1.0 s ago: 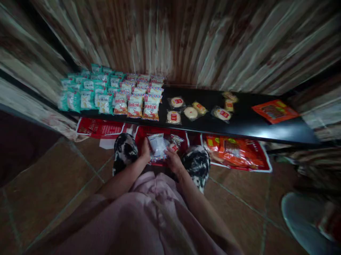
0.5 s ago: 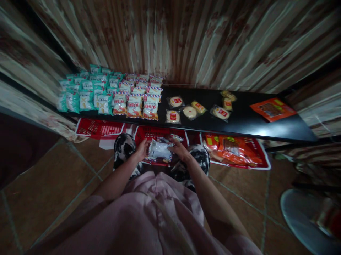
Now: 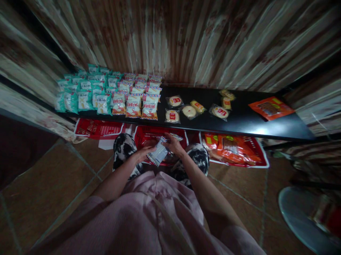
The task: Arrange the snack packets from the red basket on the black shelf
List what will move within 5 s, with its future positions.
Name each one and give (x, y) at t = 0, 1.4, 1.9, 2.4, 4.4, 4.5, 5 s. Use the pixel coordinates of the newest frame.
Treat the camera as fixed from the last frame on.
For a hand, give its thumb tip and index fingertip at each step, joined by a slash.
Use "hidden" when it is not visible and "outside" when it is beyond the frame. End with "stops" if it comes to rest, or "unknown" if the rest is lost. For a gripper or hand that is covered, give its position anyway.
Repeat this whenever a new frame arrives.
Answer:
white snack packet with striped edges: (158, 152) (155, 147) (154, 145) (154, 145) (164, 143) (165, 142) (166, 134)
left hand: (157, 148)/(157, 149) (156, 140)/(154, 141) (153, 136)/(153, 139) (153, 137)/(152, 139) unknown
right hand: (161, 142)/(163, 134) (160, 147)/(158, 146) (162, 146)/(162, 144) (161, 151)/(161, 142) (166, 145)/(165, 141) (166, 145)/(165, 141) (165, 140)/(165, 135)

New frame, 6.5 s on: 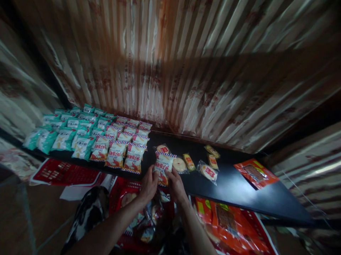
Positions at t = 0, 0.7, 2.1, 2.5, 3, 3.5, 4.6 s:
white snack packet with striped edges: (163, 169) (157, 150) (158, 138) (157, 135) (157, 132) stops
left hand: (156, 172)/(155, 166) (154, 159)/(149, 150) (154, 152)/(154, 143) (154, 151)/(154, 142) (155, 148)/(156, 139) (155, 147)/(156, 138) (157, 149)/(157, 143)
right hand: (165, 170)/(165, 164) (158, 152)/(157, 151) (159, 140)/(160, 139) (159, 137)/(161, 137) (159, 135)/(161, 134) (157, 134)/(160, 132) (159, 138)/(161, 136)

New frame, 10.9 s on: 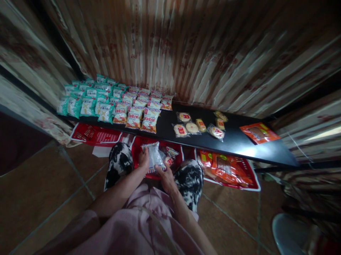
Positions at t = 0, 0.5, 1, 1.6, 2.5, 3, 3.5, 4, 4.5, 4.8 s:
white snack packet with striped edges: (153, 157) (157, 157) (157, 158) (159, 160) (159, 167) (159, 160) (156, 159) (155, 159) (156, 155) (159, 159)
right hand: (156, 165)/(157, 159) (163, 162)/(164, 162) (164, 161)/(164, 163) (171, 157)/(170, 157) (166, 153)/(163, 153) (169, 154)/(172, 150) (164, 155)/(162, 154) (163, 157)/(165, 154) (160, 161)/(160, 159) (160, 162)/(159, 161)

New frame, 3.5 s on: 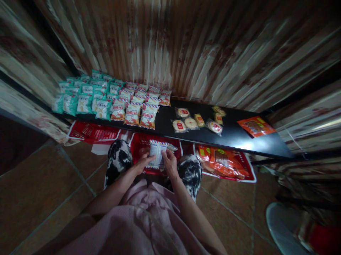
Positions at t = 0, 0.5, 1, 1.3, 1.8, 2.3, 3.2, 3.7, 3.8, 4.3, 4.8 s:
white snack packet with striped edges: (156, 154) (154, 154) (156, 151) (158, 155) (160, 153) (162, 155) (163, 148) (167, 141) (167, 139) (167, 125) (169, 122)
left hand: (157, 155)/(157, 152) (156, 151)/(155, 150) (157, 153)/(154, 151) (157, 153)/(155, 153) (155, 156)/(157, 154) (155, 156)/(155, 154) (157, 148)/(157, 149) (160, 146)/(159, 141) (160, 145)/(159, 139) (161, 133)/(161, 128) (165, 133)/(164, 124)
right hand: (163, 151)/(162, 149) (162, 152)/(164, 150) (160, 156)/(159, 155) (160, 157)/(159, 156) (156, 158)/(157, 155) (163, 159)/(164, 155) (165, 153)/(163, 151) (170, 146)/(168, 145) (170, 144)/(168, 143) (170, 132)/(169, 134) (171, 127)/(171, 130)

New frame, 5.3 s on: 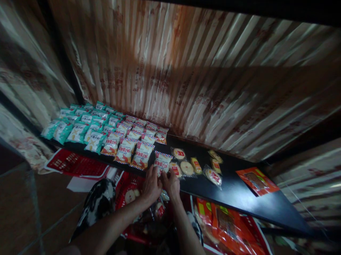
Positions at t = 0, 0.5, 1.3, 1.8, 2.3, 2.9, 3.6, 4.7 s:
white snack packet with striped edges: (161, 164) (163, 159) (165, 147) (165, 144) (164, 141) (163, 140) stops
left hand: (157, 181)/(158, 167) (159, 175)/(159, 162) (162, 159)/(161, 150) (161, 157)/(161, 147) (160, 156)/(161, 146) (160, 156)/(161, 147) (160, 154)/(160, 146) (161, 159)/(162, 151)
right hand: (164, 171)/(165, 171) (164, 167)/(167, 164) (165, 155)/(169, 150) (166, 152)/(170, 145) (166, 148)/(169, 143) (165, 147)/(168, 143) (162, 147)/(167, 143) (164, 151)/(167, 145)

